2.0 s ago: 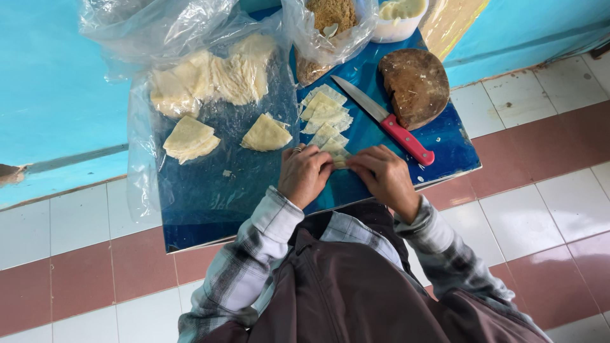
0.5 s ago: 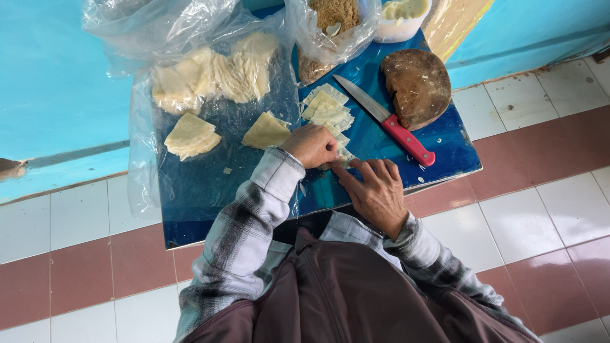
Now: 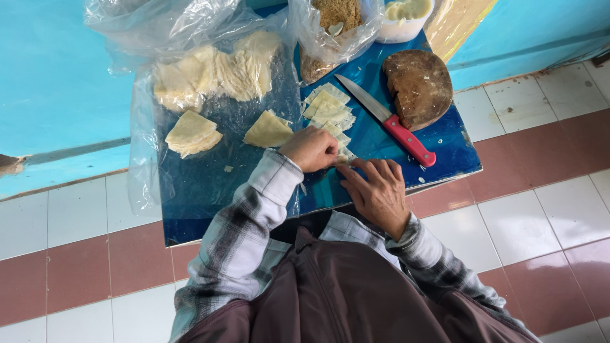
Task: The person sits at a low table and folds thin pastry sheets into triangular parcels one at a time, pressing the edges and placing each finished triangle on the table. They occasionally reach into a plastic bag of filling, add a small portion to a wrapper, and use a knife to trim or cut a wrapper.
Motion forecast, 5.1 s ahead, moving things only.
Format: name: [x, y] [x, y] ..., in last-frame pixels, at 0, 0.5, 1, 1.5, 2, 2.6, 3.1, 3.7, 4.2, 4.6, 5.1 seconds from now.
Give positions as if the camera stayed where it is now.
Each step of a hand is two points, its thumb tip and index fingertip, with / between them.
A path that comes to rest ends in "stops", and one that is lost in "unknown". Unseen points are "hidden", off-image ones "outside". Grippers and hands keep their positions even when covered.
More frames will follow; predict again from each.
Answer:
thin pastry wrapper: [337, 162] [336, 159] [340, 161] [334, 158] [336, 157] [320, 135] [327, 168] [343, 193] [339, 192] [342, 192] [335, 194]
left hand: [336, 160]/[330, 160] [335, 155]/[330, 148] [338, 160]/[330, 158] [337, 152]/[334, 148] [334, 145]/[333, 145] [324, 135]/[319, 127] [321, 170]/[328, 156] [337, 196]/[335, 187] [336, 199]/[335, 188] [335, 192]/[332, 189] [334, 194]/[332, 186]
right hand: [343, 183]/[338, 164] [341, 184]/[334, 168] [340, 185]/[333, 168] [341, 184]/[335, 168] [341, 185]/[335, 167] [342, 185]/[336, 168] [347, 184]/[347, 166] [354, 194]/[353, 189] [349, 198]/[347, 187] [343, 201]/[346, 184] [342, 198]/[343, 190]

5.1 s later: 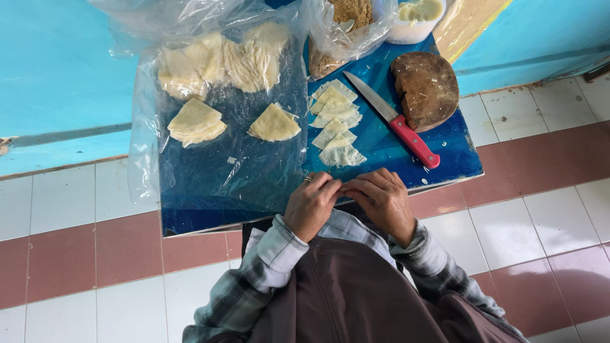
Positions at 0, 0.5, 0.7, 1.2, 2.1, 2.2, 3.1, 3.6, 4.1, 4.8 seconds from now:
thin pastry wrapper: [341, 190] [344, 184] [348, 183] [345, 178] hidden hidden hidden hidden hidden hidden
thin pastry wrapper: [341, 154] [341, 154] [341, 154] [341, 154] [341, 154] [341, 154] [345, 154] [343, 142] [340, 166] [341, 168]
left hand: [340, 190]/[339, 182] [341, 190]/[342, 183] [338, 184]/[338, 179] [339, 178]/[340, 170] unknown
right hand: [348, 195]/[349, 186] [346, 183]/[351, 178] [347, 193]/[347, 180] [348, 189]/[350, 172] [361, 178]/[358, 166] [368, 173]/[366, 161] [350, 160]/[352, 152] [349, 156]/[352, 149] [361, 184]/[354, 174] [344, 14]/[344, 7]

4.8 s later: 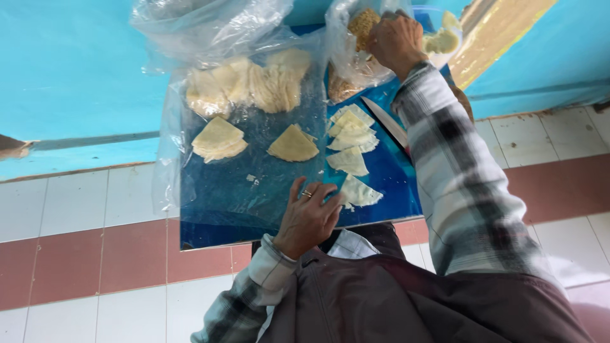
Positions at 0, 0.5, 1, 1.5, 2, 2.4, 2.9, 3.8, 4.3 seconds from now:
small white plastic spoon: hidden hidden hidden hidden [384, 44] [379, 154] [363, 195] [365, 108] [365, 60]
right hand: [366, 48]/[367, 41] [372, 73]/[380, 62] [364, 54]/[373, 52] [377, 47]/[379, 54] [406, 47]/[402, 52] [407, 152]/[403, 154] [388, 200]/[390, 193] [380, 40]/[371, 20] [434, 74]/[436, 55]

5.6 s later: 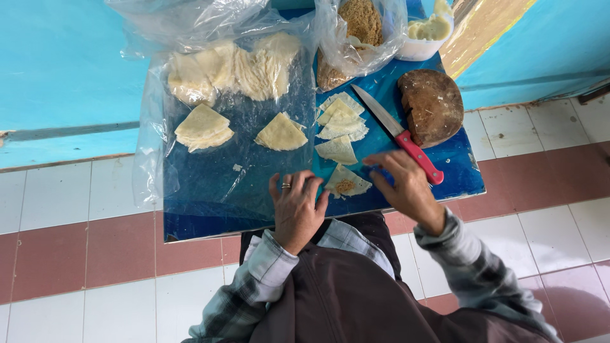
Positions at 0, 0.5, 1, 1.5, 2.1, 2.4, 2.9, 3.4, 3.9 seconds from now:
left hand: [327, 192]/[322, 182] [336, 190]/[329, 189] [337, 186]/[332, 181] [343, 187]/[342, 174] [341, 192]/[343, 179] [345, 185]/[343, 182] [343, 177]/[338, 165] [341, 183]/[342, 178] [339, 180]/[337, 178]
right hand: [372, 176]/[365, 162] [366, 186]/[369, 164] [358, 187]/[365, 164] [354, 184]/[360, 169] [352, 192]/[353, 178] [350, 184]/[356, 165] [349, 188]/[357, 169] [348, 181]/[355, 160] [347, 180]/[351, 161]

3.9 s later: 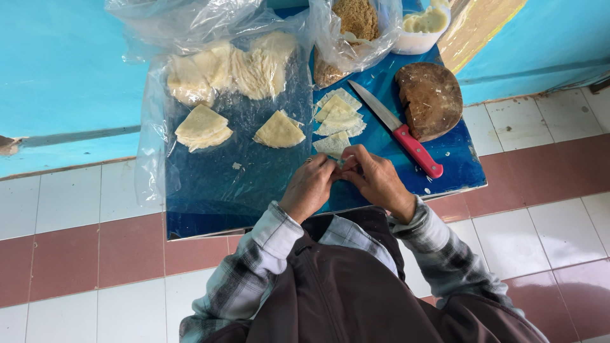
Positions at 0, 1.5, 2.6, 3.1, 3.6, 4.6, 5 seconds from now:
left hand: [335, 175]/[334, 172] [332, 176]/[331, 174] [333, 169]/[335, 161] [337, 171]/[337, 166] [339, 170]/[338, 164] outside [328, 162]/[328, 163]
right hand: [343, 174]/[347, 155] [340, 179]/[342, 161] [341, 172]/[342, 158] [343, 176]/[344, 158] [367, 156]/[357, 143] [365, 155]/[358, 142] [352, 154]/[350, 137]

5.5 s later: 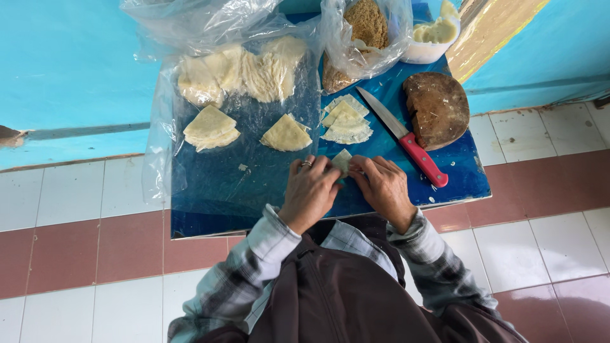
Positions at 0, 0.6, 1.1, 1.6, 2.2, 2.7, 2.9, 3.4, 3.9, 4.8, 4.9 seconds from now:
small white plastic spoon: [359, 45] [359, 45] [359, 45] [369, 39] [381, 31] [353, 169] [351, 172] [351, 173] [372, 36] [359, 38] [359, 38]
left hand: [340, 187]/[338, 176] [338, 201]/[341, 182] [338, 199]/[341, 182] [336, 198]/[339, 180] [334, 199]/[339, 185] [335, 196]/[336, 190] [326, 185]/[327, 178] [322, 183]/[320, 179] [327, 183]/[320, 177] [335, 180]/[330, 171] [334, 179]/[329, 172]
right hand: [350, 175]/[353, 162] [372, 174]/[347, 161] [382, 34]/[386, 31] [379, 25]/[376, 28] [415, 26]/[406, 28] [388, 162]/[381, 157] [388, 174]/[380, 167] [390, 189]/[377, 175] [392, 43]/[390, 38] [362, 174]/[368, 171] [361, 175]/[370, 168]

